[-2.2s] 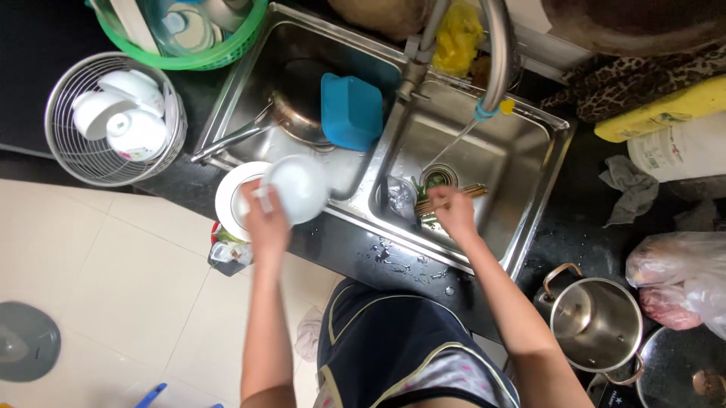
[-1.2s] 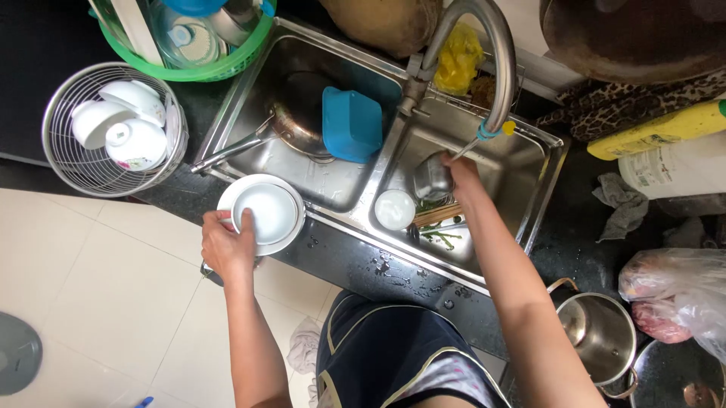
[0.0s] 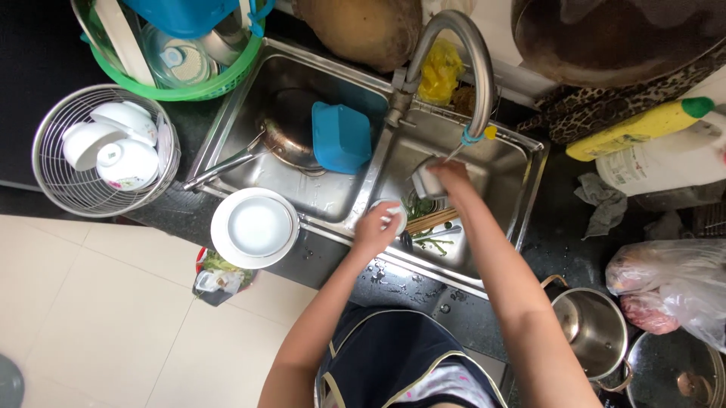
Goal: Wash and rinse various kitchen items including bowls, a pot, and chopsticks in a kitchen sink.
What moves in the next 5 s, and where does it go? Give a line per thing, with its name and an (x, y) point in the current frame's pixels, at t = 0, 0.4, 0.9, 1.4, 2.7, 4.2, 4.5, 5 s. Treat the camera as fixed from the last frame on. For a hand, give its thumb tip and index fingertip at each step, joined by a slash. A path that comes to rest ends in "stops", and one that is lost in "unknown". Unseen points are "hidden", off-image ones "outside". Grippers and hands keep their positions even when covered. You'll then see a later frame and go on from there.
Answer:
square metal container: (429, 178) (431, 181) (424, 185) (446, 182) (421, 185) (431, 191) (435, 179) (434, 178)
left hand: (399, 216)/(397, 203) (420, 178)/(412, 169) (406, 188)/(410, 170) (429, 198)/(425, 174) (405, 198)/(406, 172) (410, 195)/(418, 176) (416, 185)/(415, 178) (424, 154)/(417, 149)
right hand: (428, 168)/(431, 164) (408, 214)/(405, 190) (437, 212)/(433, 197) (446, 214)/(443, 211) (438, 212)/(434, 189) (439, 220)/(438, 207) (444, 208)/(438, 203) (431, 169)/(430, 169)

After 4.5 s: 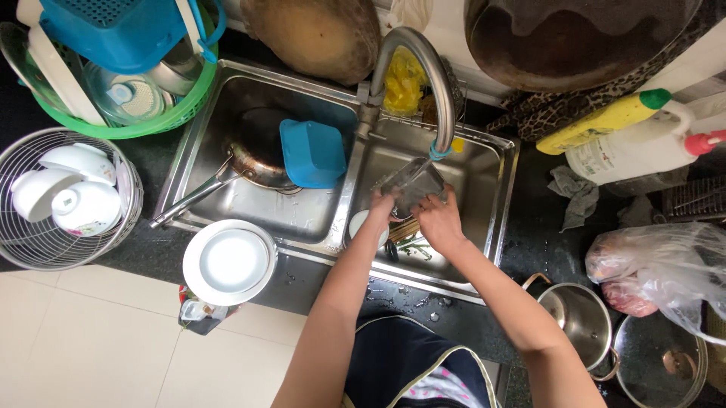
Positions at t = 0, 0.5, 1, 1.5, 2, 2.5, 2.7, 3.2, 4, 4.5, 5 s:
square metal container: (413, 187) (412, 187) (396, 183) (410, 186) (429, 197) (408, 191) (396, 207) (372, 235) (241, 267) (235, 266) (261, 266)
white bowl with blue pattern: (365, 228) (365, 228) (365, 228) (365, 228) (365, 228) (365, 228) (365, 228) (365, 230) (365, 232) (381, 225) (393, 187)
left hand: (396, 193)/(394, 185) (399, 164)/(393, 158) (393, 195)/(380, 180) (378, 221)/(377, 208) (360, 236)/(366, 227) (358, 240)/(363, 232) (363, 240)/(369, 232) (366, 246)/(350, 214) (253, 311)/(246, 301) (244, 311)/(235, 300) (265, 321)/(273, 307)
right hand: (425, 217)/(418, 213) (407, 178)/(407, 178) (404, 165)/(404, 167) (398, 209)/(397, 204) (413, 214)/(413, 215) (402, 217)/(401, 215) (399, 210)/(399, 209) (385, 229)/(375, 221) (383, 248)/(378, 247) (392, 220)/(385, 219) (403, 169)/(401, 170)

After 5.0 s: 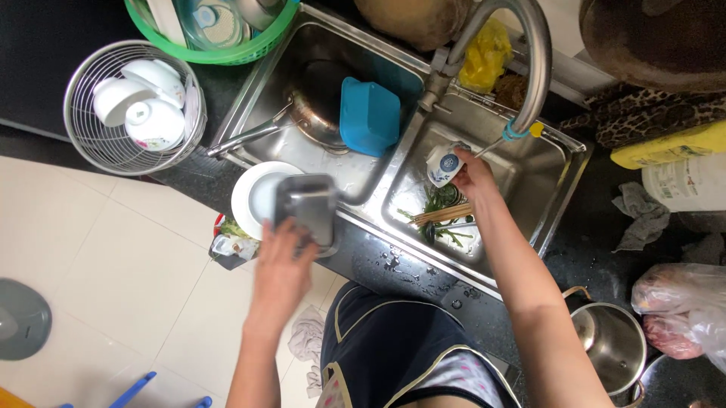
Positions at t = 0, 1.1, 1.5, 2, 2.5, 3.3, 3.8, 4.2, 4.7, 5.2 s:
square metal container: (305, 211) (342, 237) (343, 237) (344, 228) stops
white bowl with blue pattern: (444, 165) (462, 160) (457, 172) (458, 168) (479, 167) (465, 177) (458, 184) (453, 169) (456, 175) (451, 177)
left hand: (303, 259)/(313, 247) (330, 268)/(338, 261) (328, 278)/(349, 245) (445, 167)/(436, 154) (460, 154)/(471, 143) (454, 173)/(473, 164) (449, 173)/(459, 164) (441, 145)/(448, 138) (425, 176)/(428, 164) (420, 177)/(425, 167)
right hand: (458, 149)/(455, 149) (453, 180)/(455, 176) (458, 201)/(452, 193) (461, 205)/(455, 196) (450, 189)/(456, 165) (441, 210)/(439, 187) (440, 217)/(440, 193) (452, 162)/(452, 157) (448, 207)/(445, 186) (446, 208)/(443, 194)

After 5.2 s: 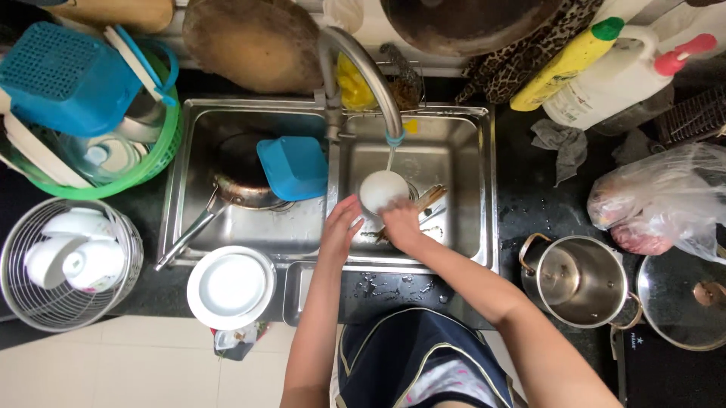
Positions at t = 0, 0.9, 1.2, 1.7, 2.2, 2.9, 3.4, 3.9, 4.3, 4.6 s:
white bowl with blue pattern: (383, 194) (377, 174) (389, 177) (387, 165) (391, 195) (475, 236) (489, 266) (497, 281) stops
bunch of wooden chopsticks: (422, 203) (422, 203) (422, 203) (422, 203) (422, 203) (416, 201) (409, 203) (386, 177) (379, 193) (391, 203)
left hand: (351, 209)/(354, 198) (359, 224)/(362, 211) (359, 226)/(363, 215) (357, 228)/(362, 217) (363, 225)/(364, 215) (402, 215)/(400, 212) (399, 209)/(396, 203) (389, 172)/(392, 173) (388, 189)/(390, 191) (392, 198)/(396, 207)
right hand: (390, 224)/(382, 213) (383, 166)/(380, 166) (404, 157)/(396, 163) (383, 175)/(386, 172) (409, 183)/(402, 188) (463, 262)/(465, 259) (479, 297)/(481, 285) (479, 316)/(490, 289) (423, 240)/(421, 236) (389, 188)/(388, 203)

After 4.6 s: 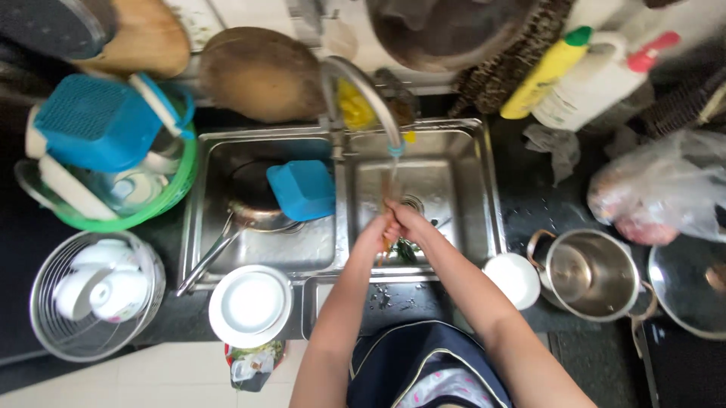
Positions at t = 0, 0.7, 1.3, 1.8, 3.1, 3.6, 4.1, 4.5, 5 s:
bunch of wooden chopsticks: (390, 212) (385, 215) (400, 183) (387, 170) (381, 185) (364, 194) (371, 194) (375, 208) (371, 189)
left hand: (391, 207)/(395, 215) (386, 207)/(394, 222) (376, 198)/(379, 196) (385, 170)/(398, 172) (384, 171)/(388, 173) (322, 197)/(339, 185) (372, 217)/(377, 219) (374, 237)/(380, 240) (359, 221)/(377, 221)
right hand: (387, 198)/(388, 212) (394, 168)/(388, 180) (402, 171)/(396, 174) (388, 167)/(383, 158) (420, 187)/(390, 195) (402, 173)/(391, 175) (374, 182)/(368, 182) (387, 155)/(386, 174) (391, 148)/(372, 164)

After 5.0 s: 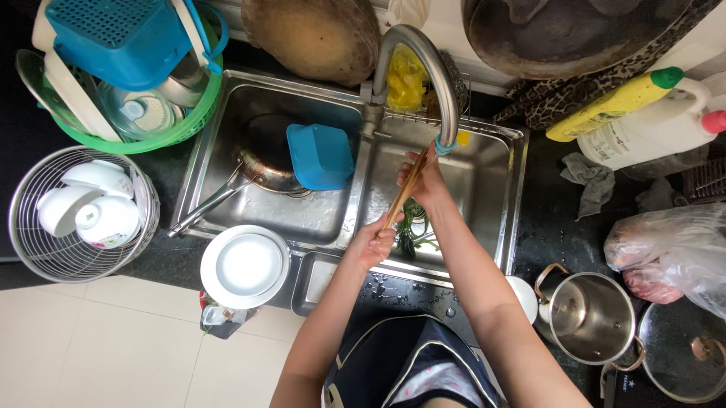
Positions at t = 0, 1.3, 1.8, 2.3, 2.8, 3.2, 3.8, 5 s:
bunch of wooden chopsticks: (408, 187) (462, 173) (423, 175) (437, 179) (493, 228) (501, 239) (496, 232) (482, 246)
metal spoon: (413, 244) (413, 244) (413, 244) (413, 244) (434, 240) (431, 175) (436, 177) (414, 184)
left hand: (384, 215)/(402, 218) (414, 158)/(424, 173) (384, 176)/(391, 182) (396, 223)/(393, 222) (426, 246)/(428, 240) (431, 162)/(429, 160) (429, 183)/(425, 175) (421, 161)/(412, 171)
right hand: (434, 146)/(409, 158) (470, 150)/(463, 162) (431, 162)/(418, 167) (421, 177)/(420, 180) (491, 223)/(489, 220) (499, 227)/(498, 223) (496, 220)/(489, 222) (488, 238)/(479, 235)

